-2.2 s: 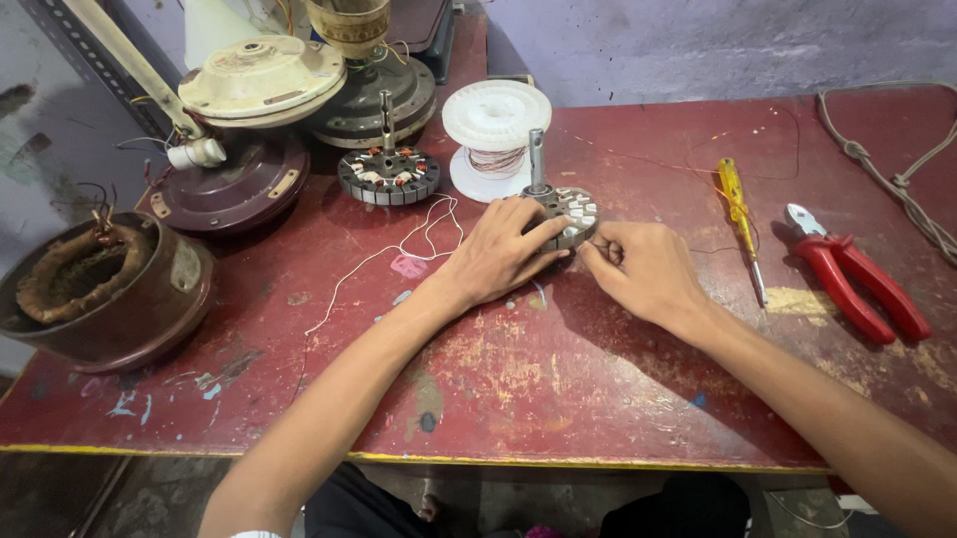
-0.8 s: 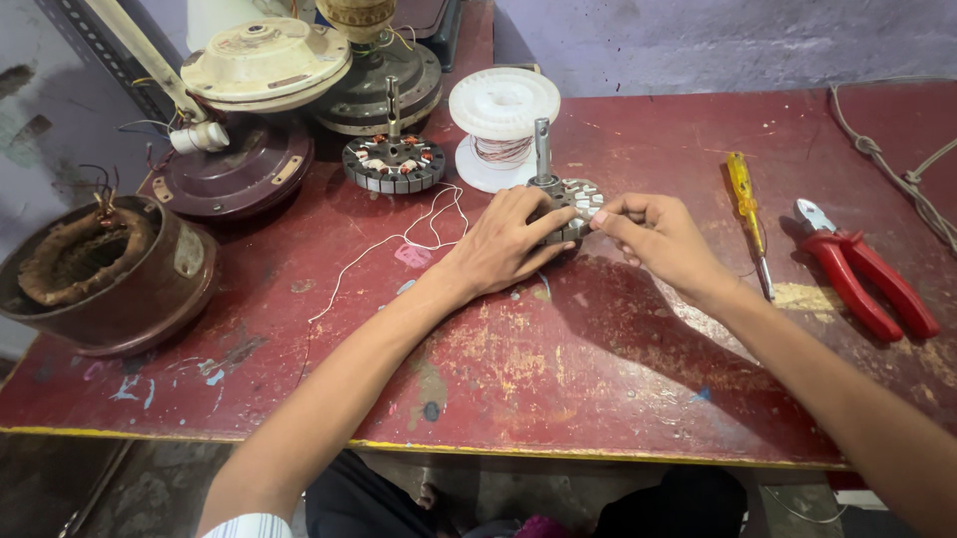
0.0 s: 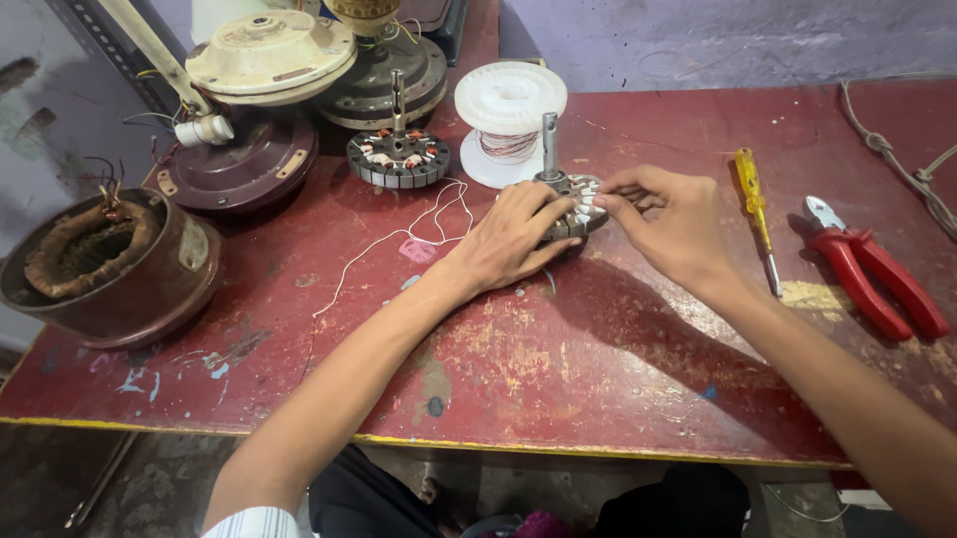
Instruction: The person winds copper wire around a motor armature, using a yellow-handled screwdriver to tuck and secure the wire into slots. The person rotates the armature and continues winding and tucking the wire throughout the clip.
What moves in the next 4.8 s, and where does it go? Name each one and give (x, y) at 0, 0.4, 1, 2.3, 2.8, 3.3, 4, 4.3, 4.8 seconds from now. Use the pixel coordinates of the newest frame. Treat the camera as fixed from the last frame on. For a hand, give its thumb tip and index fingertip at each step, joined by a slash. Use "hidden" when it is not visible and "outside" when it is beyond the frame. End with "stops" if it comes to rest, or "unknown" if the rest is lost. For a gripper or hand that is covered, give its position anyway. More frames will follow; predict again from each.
thin copper wire strand: (688, 146) (697, 132) (673, 148) (677, 168) (688, 168) (682, 174) (672, 185) (659, 188) (691, 204)
right hand: (599, 199)/(602, 184) (579, 186)/(583, 176) (573, 215)/(572, 197) (581, 234)/(592, 233) (588, 234)/(604, 235) (586, 233)/(603, 229) (586, 237)/(595, 234) (582, 241)/(596, 246) (578, 243)/(597, 248)

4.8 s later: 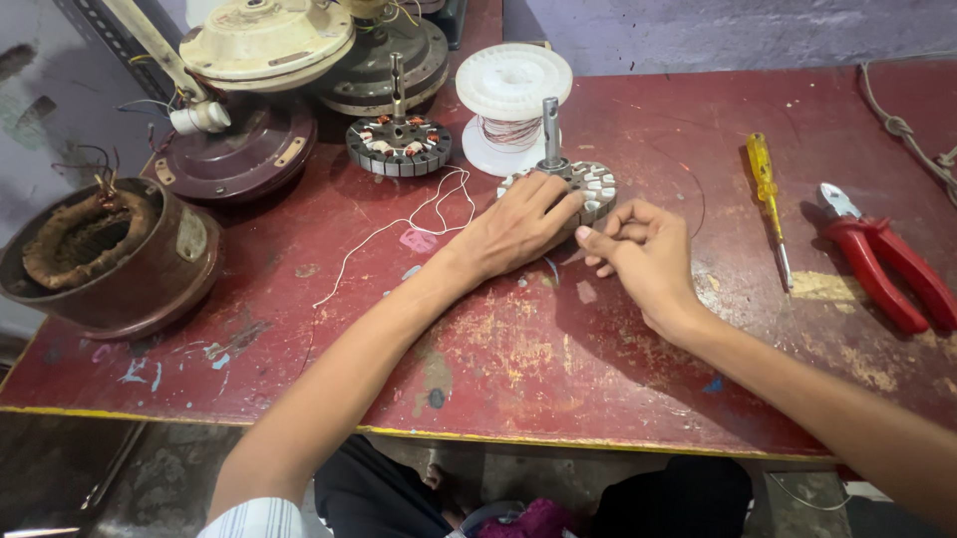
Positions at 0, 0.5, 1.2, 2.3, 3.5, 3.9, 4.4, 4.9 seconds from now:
thin copper wire strand: (700, 191) (696, 188) (698, 189) (696, 186) (698, 191) (709, 188) (733, 180) (735, 210)
right hand: (584, 232)/(602, 237) (578, 233)/(600, 239) (582, 233)/(607, 234) (587, 224)/(608, 238) (584, 232)/(596, 249) (583, 230)/(598, 242) (604, 224)/(622, 246) (620, 219)/(636, 246)

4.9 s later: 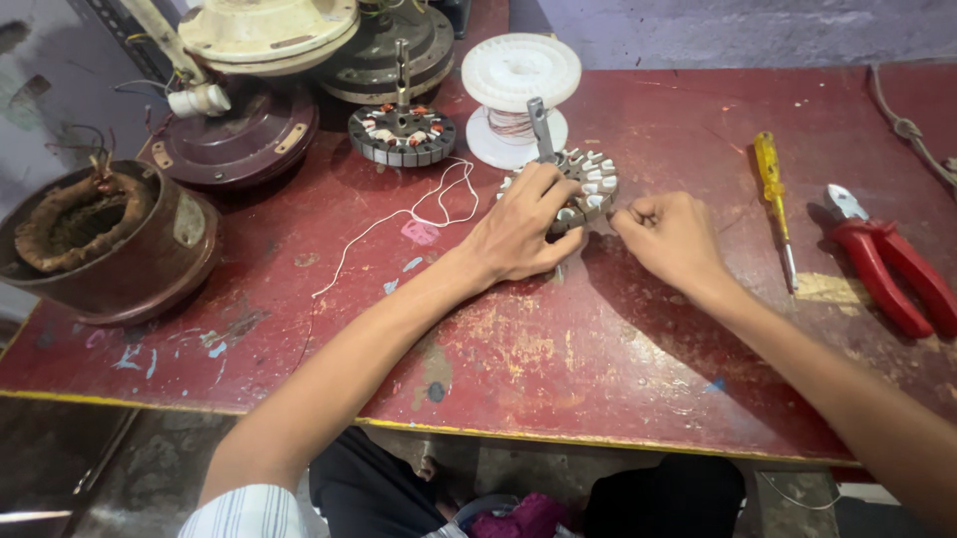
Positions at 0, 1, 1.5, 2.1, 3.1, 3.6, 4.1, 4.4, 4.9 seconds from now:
thin copper wire strand: (739, 209) (716, 149) (742, 127) (697, 119) (717, 153) (711, 149) (696, 157) (666, 165) (650, 197)
left hand: (577, 231)/(576, 192) (579, 229)/(589, 188) (583, 229)/(594, 185) (587, 227)/(562, 173) (581, 233)/(596, 180) (582, 227)/(586, 192) stops
right hand: (623, 215)/(638, 243) (647, 170)/(634, 190) (630, 185)/(620, 190) (599, 172)/(580, 165) (591, 209)/(594, 194) (599, 216)/(602, 205) (596, 222)/(609, 217) (597, 234)/(617, 245) (598, 264)/(590, 241)

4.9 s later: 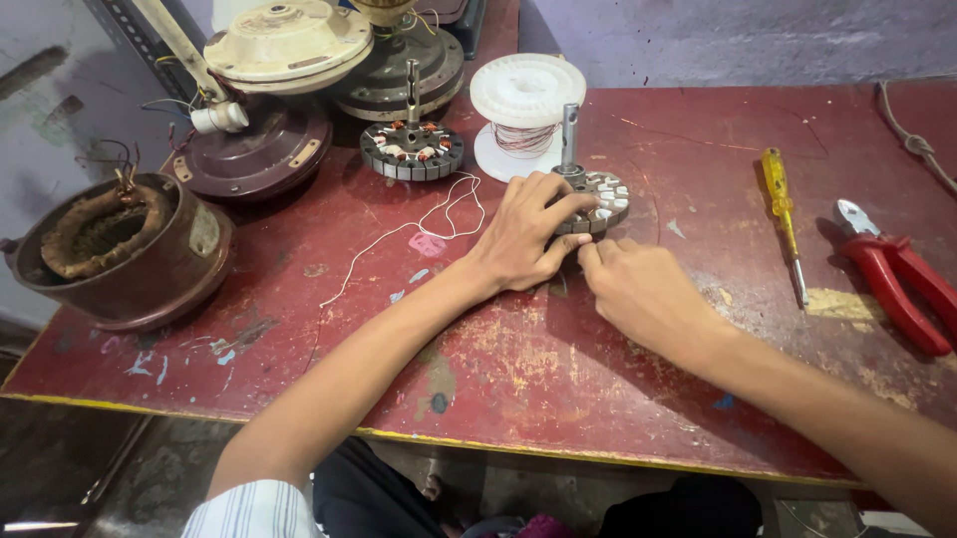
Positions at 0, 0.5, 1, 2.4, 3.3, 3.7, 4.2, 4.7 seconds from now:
motor armature with white slot liners: (585, 196) (585, 198) (586, 197) (616, 177) (616, 207) (612, 210) (604, 204) (612, 204)
thin copper wire strand: (658, 212) (663, 200) (738, 219) hidden (604, 173) (641, 161) (689, 216) (743, 278)
left hand: (585, 240)/(593, 203) (588, 242)/(597, 205) (584, 239)/(589, 192) (599, 254)/(610, 214) (578, 231)/(599, 189) (577, 228)/(584, 170) (628, 219)/(618, 182) (601, 222)/(613, 178)
right hand: (606, 279)/(598, 256) (602, 269)/(602, 252) (607, 242)/(613, 247) (653, 172)/(656, 170) (645, 217)/(632, 167) (678, 160)/(671, 141) (641, 184)/(633, 172) (616, 230)/(605, 219)

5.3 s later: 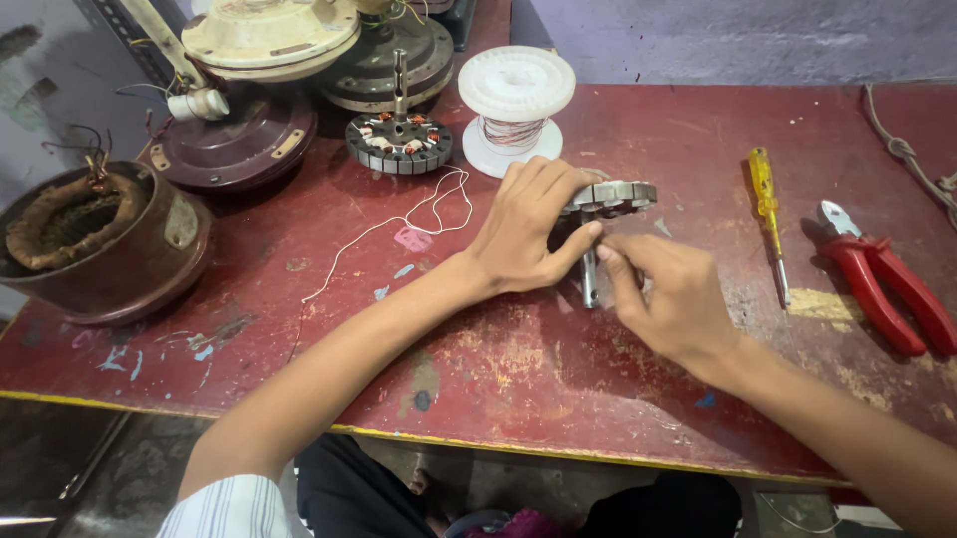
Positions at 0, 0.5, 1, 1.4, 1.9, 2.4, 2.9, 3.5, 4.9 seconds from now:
yellow-handled screwdriver: (767, 214) (767, 214) (767, 214) (767, 214) (767, 214) (767, 214) (767, 214) (767, 214) (849, 131)
thin copper wire strand: (610, 236) (610, 239) (634, 263) stops
right hand: (608, 255)/(605, 246) (598, 271)/(597, 259) (850, 172)/(855, 171) (618, 231)/(620, 180) (606, 223)/(614, 186) (605, 218)/(613, 182) (601, 218)/(615, 183) (618, 219)/(621, 186) (797, 159)/(783, 140)

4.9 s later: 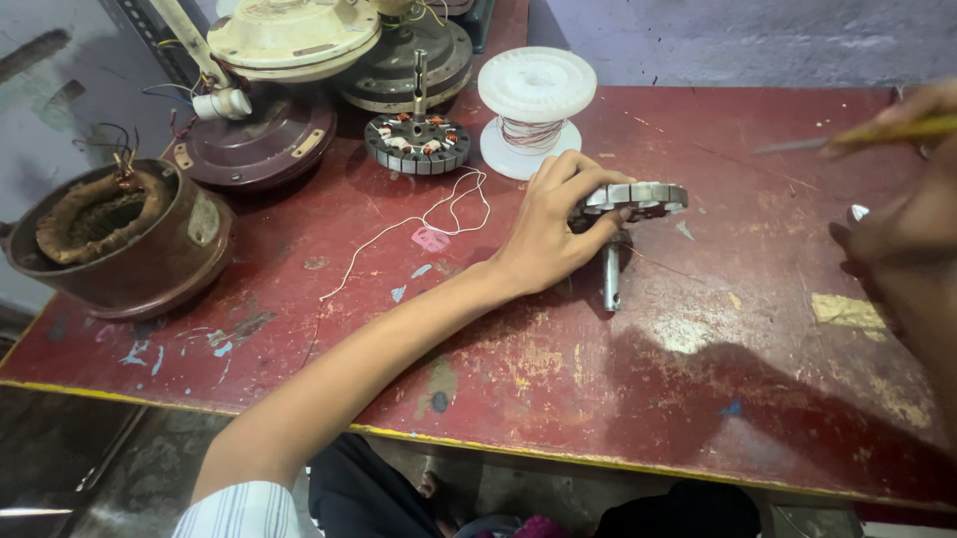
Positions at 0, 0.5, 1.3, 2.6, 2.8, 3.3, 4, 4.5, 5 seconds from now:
yellow-handled screwdriver: (882, 133) (807, 322) (803, 303) (760, 291) (775, 312) (704, 359) (709, 361) (724, 368) (706, 352)
right hand: (826, 162)/(810, 143) (722, 281)/(715, 282) (723, 227)/(730, 216) (676, 257)/(726, 241) (689, 263)/(744, 250) (643, 300)/(710, 298) (641, 300)/(693, 293) (662, 299)/(712, 301) (640, 299)/(680, 288)

